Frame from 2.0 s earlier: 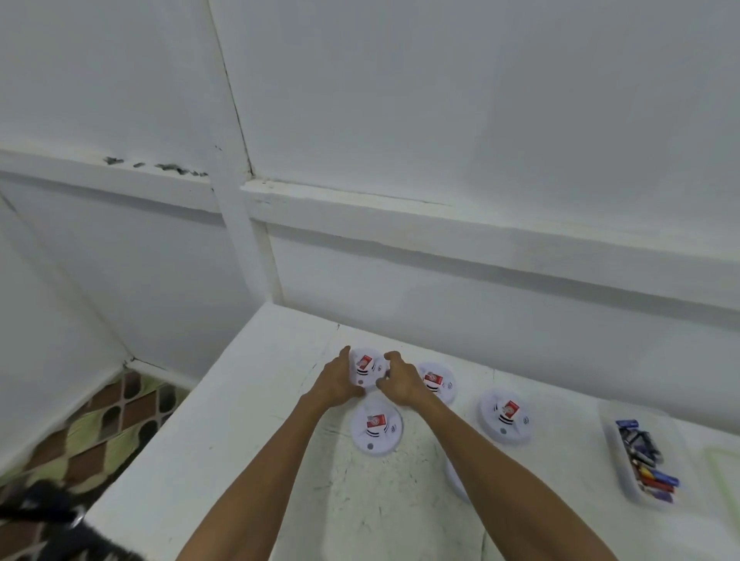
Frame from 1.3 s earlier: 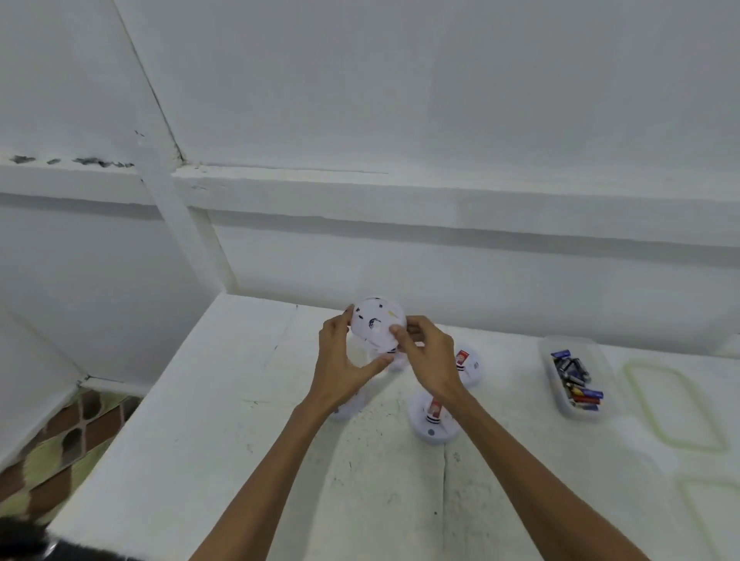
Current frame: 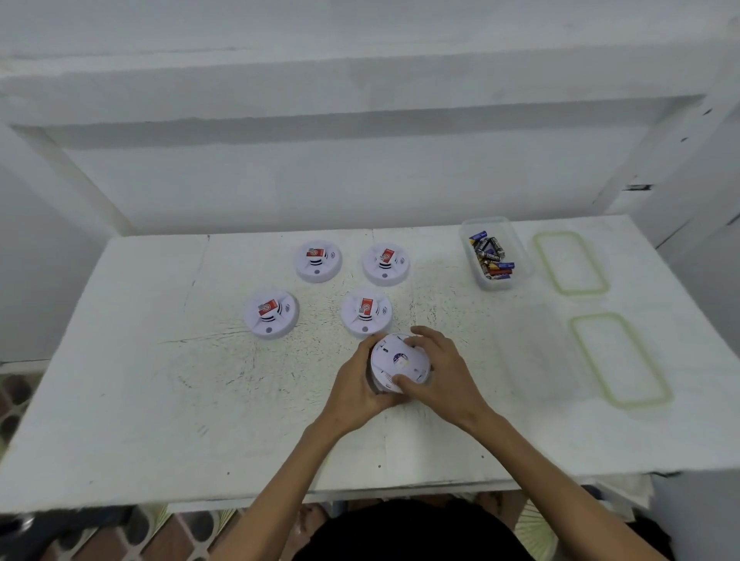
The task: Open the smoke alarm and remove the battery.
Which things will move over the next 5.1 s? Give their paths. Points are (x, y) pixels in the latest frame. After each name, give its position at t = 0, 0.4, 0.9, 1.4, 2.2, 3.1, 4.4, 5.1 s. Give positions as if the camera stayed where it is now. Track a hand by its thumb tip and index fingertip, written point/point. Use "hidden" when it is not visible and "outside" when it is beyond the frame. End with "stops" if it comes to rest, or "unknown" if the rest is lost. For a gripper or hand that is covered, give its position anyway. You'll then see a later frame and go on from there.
round white smoke alarm: (398, 367) (401, 362) (405, 356) (430, 350) (424, 346) (437, 328) stops
white alarm cover plate: (400, 361) (404, 350) (456, 332) (473, 324) (486, 326) stops
blue and yellow battery: hidden hidden (399, 338) (426, 330) (435, 332) hidden (488, 313) (537, 326)
blue and yellow battery: hidden hidden (401, 345) (427, 338) (430, 337) (441, 324) stops
left hand: (412, 391)/(389, 336) (412, 390)/(387, 333) (414, 391)/(389, 329) (441, 384)/(415, 326) (429, 374)/(408, 319) (456, 352)/(425, 307) (449, 354)/(423, 306) (449, 354)/(423, 307)
right hand: (394, 379)/(406, 341) (400, 373)/(414, 336) (459, 336)/(463, 329) (463, 345)/(479, 330) (423, 345)/(445, 329) (448, 310)/(451, 310) (496, 297)/(499, 292) (556, 315)/(552, 311)

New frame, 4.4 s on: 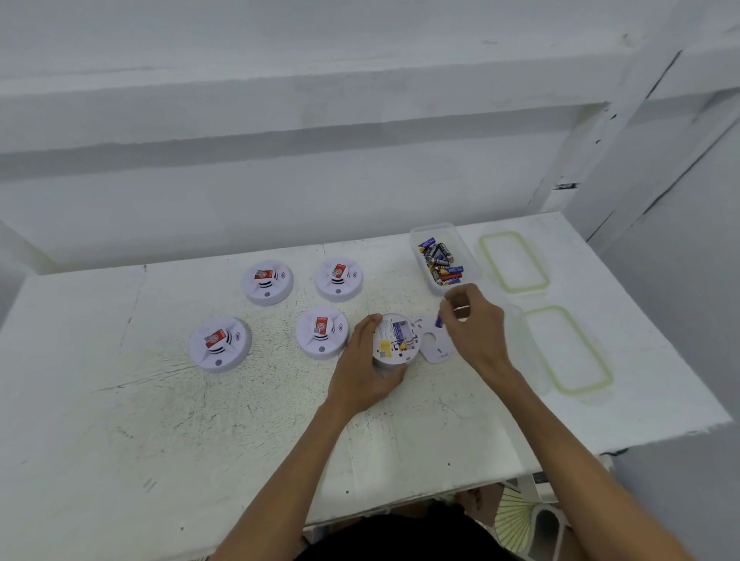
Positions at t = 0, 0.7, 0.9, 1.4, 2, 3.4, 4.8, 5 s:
blue and yellow battery: (441, 320) (489, 326) (485, 329) (465, 315) (461, 321) hidden hidden hidden
right hand: (446, 303)/(449, 299) (504, 314)/(500, 311) (494, 313)/(498, 312) (459, 319)/(463, 314) (465, 309)/(466, 330) (425, 328)/(432, 307) (406, 347)/(407, 334) (407, 348)/(406, 335)

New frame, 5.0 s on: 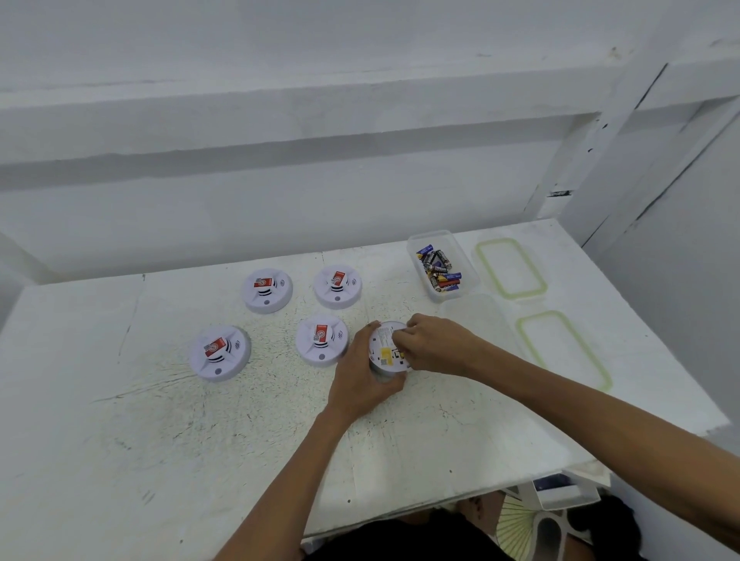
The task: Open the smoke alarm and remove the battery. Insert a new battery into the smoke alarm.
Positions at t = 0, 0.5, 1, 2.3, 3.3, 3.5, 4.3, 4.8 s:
blue and yellow battery: hidden hidden (398, 338) (465, 322) (459, 332) stops
right hand: (406, 355)/(406, 342) (409, 362)/(400, 342) (412, 363)/(403, 350) (469, 332)/(474, 332) (466, 311)/(463, 309) (454, 292)/(451, 287) (442, 284)/(445, 282) (448, 265)/(445, 256)

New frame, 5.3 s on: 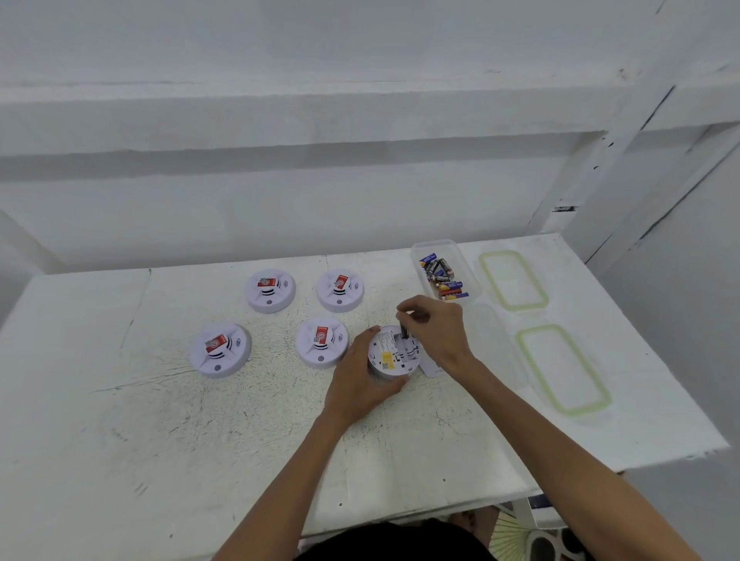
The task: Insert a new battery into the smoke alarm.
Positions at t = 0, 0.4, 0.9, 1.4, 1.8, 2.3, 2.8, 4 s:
black and silver battery: (404, 331) (408, 347) (409, 342) (409, 342) (409, 342) (408, 338) (405, 338) (379, 337)
black and silver battery: hidden hidden hidden hidden hidden hidden (439, 264) (382, 344)
right hand: (402, 314)/(401, 308) (401, 328)/(399, 319) (401, 333)/(398, 312) (398, 336)/(400, 332) (436, 280)/(430, 274) (446, 282)/(435, 282) (437, 261)/(436, 255) (395, 331)/(402, 335)

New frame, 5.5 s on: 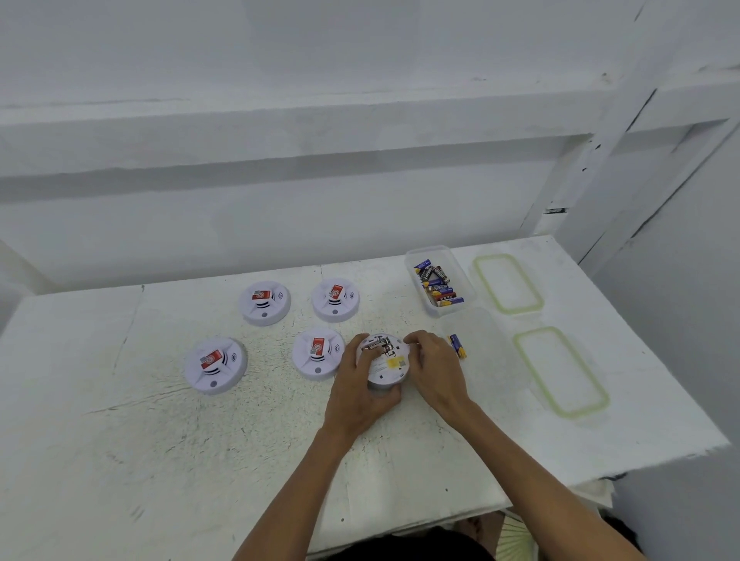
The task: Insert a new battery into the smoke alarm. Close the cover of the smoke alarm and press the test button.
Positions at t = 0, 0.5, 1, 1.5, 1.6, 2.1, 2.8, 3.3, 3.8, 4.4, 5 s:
round white smoke alarm: (383, 360) (384, 360) (383, 360) (384, 361) (384, 362) (385, 361) (386, 360) (387, 361) (389, 344) stops
white alarm cover plate: hidden (421, 350) (424, 354) (388, 354) (387, 355) (386, 356) (387, 357) (387, 352) hidden hidden hidden
left hand: (404, 386)/(381, 349) (402, 386)/(372, 339) (403, 386)/(363, 337) (402, 388)/(373, 337) (401, 390)/(367, 338) (397, 389)/(368, 339) (400, 389)/(374, 342) (391, 366)/(363, 337) (390, 367)/(370, 335) (391, 364)/(369, 327) (393, 362)/(369, 328)
right hand: (414, 345)/(409, 340) (418, 354)/(421, 338) (411, 363)/(431, 330) (378, 365)/(393, 321) (377, 365)/(391, 323) (380, 368)/(390, 321) (377, 365)/(390, 327) (407, 376)/(406, 352) (409, 343)/(402, 347) (408, 348)/(399, 354) (408, 348)/(401, 360)

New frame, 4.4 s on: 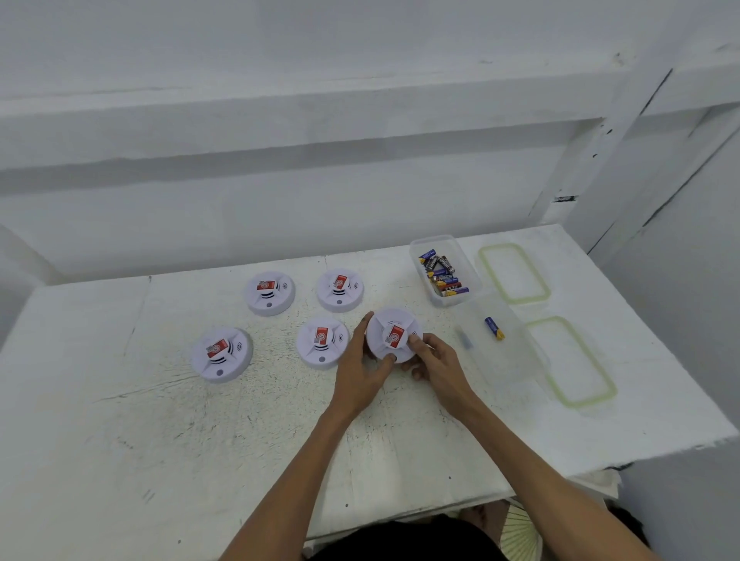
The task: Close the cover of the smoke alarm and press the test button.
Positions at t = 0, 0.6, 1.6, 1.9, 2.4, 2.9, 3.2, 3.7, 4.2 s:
left hand: (395, 353)/(373, 317) (397, 351)/(373, 318) (378, 342)/(371, 318) stops

